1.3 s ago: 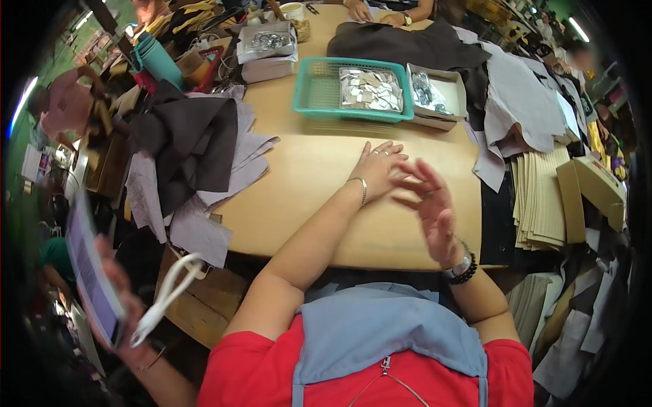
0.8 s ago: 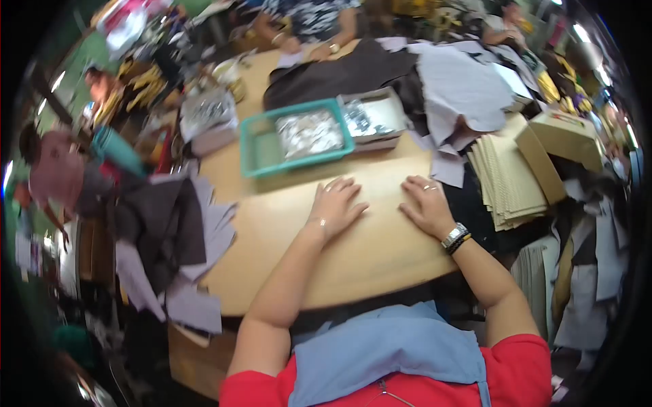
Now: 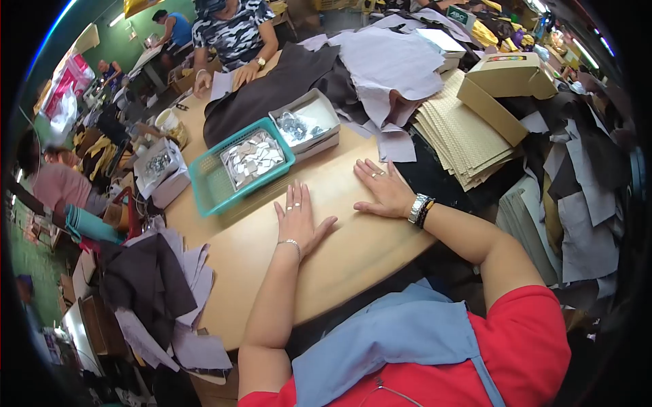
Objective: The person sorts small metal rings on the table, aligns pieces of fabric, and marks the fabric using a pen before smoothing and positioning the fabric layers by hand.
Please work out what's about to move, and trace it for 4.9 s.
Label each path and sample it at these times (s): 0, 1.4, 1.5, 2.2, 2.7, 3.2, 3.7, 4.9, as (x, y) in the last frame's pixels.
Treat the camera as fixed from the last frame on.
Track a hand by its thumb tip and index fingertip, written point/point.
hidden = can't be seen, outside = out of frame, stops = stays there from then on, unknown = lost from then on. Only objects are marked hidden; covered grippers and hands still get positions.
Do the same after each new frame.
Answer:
dark brown and lavender fabric bundle: (387, 66) (387, 66) (387, 66) (387, 66) (387, 66) (387, 66) (387, 66) (385, 83)
right hand: (356, 208)/(359, 163) (356, 206)/(358, 167) (356, 203)/(359, 161) (453, 277)/(452, 268) (450, 299)/(449, 301) (462, 306)/(459, 311) (446, 297)/(443, 304) (405, 116)/(397, 89)

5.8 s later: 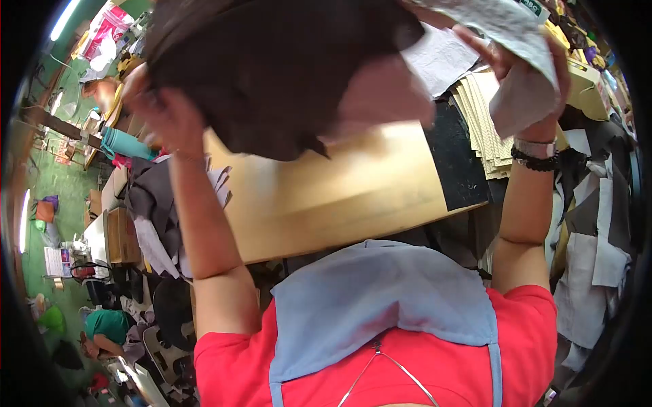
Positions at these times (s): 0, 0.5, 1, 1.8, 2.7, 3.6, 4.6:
dark brown and lavender fabric bundle: (306, 71) (292, 134) (279, 160) (165, 149) (207, 136) stops
shallow white cardboard box: (341, 68) (341, 68) (341, 68) (341, 68) (400, 92) (397, 113) (410, 108)
thin dark pen: hidden hidden hidden (345, 123) (345, 123) (349, 127) (331, 77)
left hand: (164, 84)/(146, 73) (215, 139)/(218, 128) (237, 157)/(232, 156) (150, 167)/(136, 164) (126, 126)/(130, 121) (340, 129)/(343, 122) (317, 117)/(320, 106)
right hand: (539, 40)/(516, 25) (398, 99)/(384, 100) (368, 174)/(371, 162) (358, 151)/(354, 142) (426, 94)/(424, 95) (387, 107)/(394, 89) (338, 86)/(340, 81)

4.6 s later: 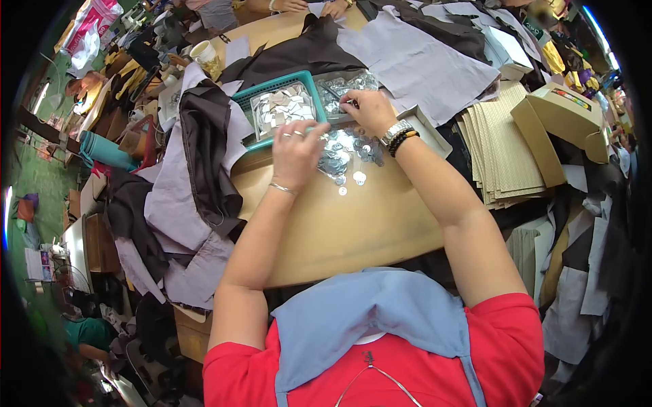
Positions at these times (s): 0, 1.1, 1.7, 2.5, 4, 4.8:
shallow white cardboard box: (423, 132) (423, 132) (423, 132) (409, 136) stops
small clear bag of metal rings: (332, 161) (332, 161) (351, 165) (372, 180) (306, 159) (266, 151)
bunch of loose metal rings: (365, 153) (356, 149) (361, 169) (382, 181) (362, 181) (362, 181)
left hand: (321, 141)/(326, 130) (313, 161)/(305, 142) (351, 164)/(331, 132) (377, 196)/(368, 154) (302, 155)/(298, 145) (259, 150)/(260, 139)
right hand: (343, 105)/(345, 100) (334, 162)/(350, 129) (358, 167)/(361, 140) (404, 173)/(409, 149) (390, 115)/(395, 119) (310, 203)/(307, 185)

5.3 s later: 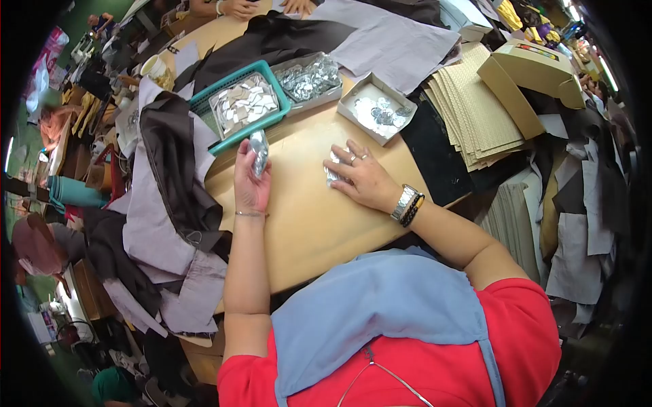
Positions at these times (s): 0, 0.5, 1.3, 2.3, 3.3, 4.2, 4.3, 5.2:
small clear bag of metal rings: (259, 153) (286, 154) (289, 156) (280, 159) (272, 162) stops
bunch of loose metal rings: (335, 169) (340, 171) (339, 172) (384, 110) stops
left hand: (250, 155)/(247, 142) (277, 156)/(274, 141) (281, 157)/(277, 142) (280, 156)/(272, 144) (353, 191)/(362, 181) (336, 185)/(339, 180) (334, 168)/(336, 164) (351, 189)/(350, 165)
right hand: (336, 185)/(329, 165) (348, 168)/(344, 166) (330, 185)/(335, 145) (361, 132)/(356, 129) (354, 151)/(346, 132) (381, 140)/(379, 134) (372, 170)/(370, 165) (393, 111)/(390, 105)

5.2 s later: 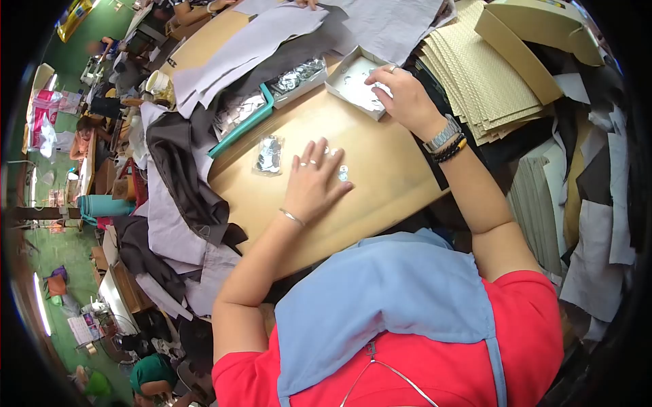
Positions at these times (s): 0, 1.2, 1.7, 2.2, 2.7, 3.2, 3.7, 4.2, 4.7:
small clear bag of metal rings: (269, 155) (269, 155) (269, 155) (269, 155) (269, 155) (269, 155) (270, 151) (288, 133) hidden
left hand: (342, 175)/(338, 151) (329, 180)/(330, 173) (334, 187)/(339, 176) (326, 187)/(331, 180) (333, 189)/(331, 185) (373, 83)/(372, 79) (281, 167)/(268, 141) (282, 146)/(281, 123) (284, 71)/(278, 48)
right hand: (375, 87)/(371, 82) (347, 161)/(342, 159) (354, 171)/(347, 161) (349, 182)/(345, 177) (344, 181)/(339, 176) (347, 184)/(342, 178) (350, 183)/(344, 181) (395, 70)/(395, 52) (403, 71)/(404, 71)

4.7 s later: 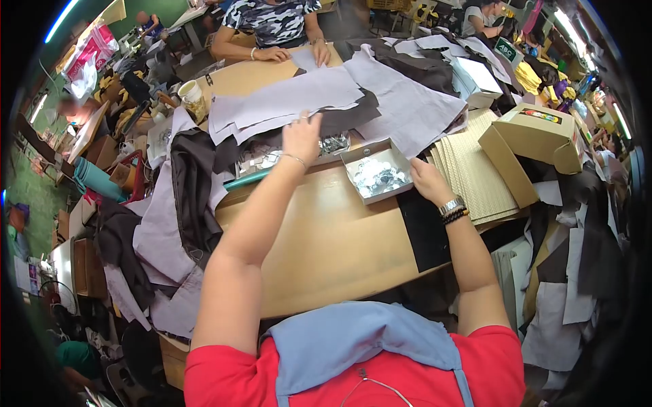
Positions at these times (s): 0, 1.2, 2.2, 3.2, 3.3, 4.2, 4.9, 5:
dark brown and lavender fabric bundle: (186, 209) (186, 209) (220, 197) (268, 183) (267, 192) (264, 242) stops
shallow white cardboard box: (378, 170) (318, 128) stops
bunch of loose metal rings: (379, 176) (318, 130) stops
left hand: (314, 137)/(317, 115) (261, 193)/(256, 177) (166, 254)/(138, 239) (263, 192)/(250, 192) (255, 210)/(246, 209) (310, 263)/(311, 242) (314, 319)/(312, 309) (314, 323)/(314, 314)
right hand: (411, 167)/(412, 167) (358, 178)/(358, 171) (326, 277)/(321, 238) (330, 164)/(338, 166) (331, 176)/(338, 179) (350, 244)/(342, 225) (380, 319)/(376, 312) (385, 323)/(380, 316)

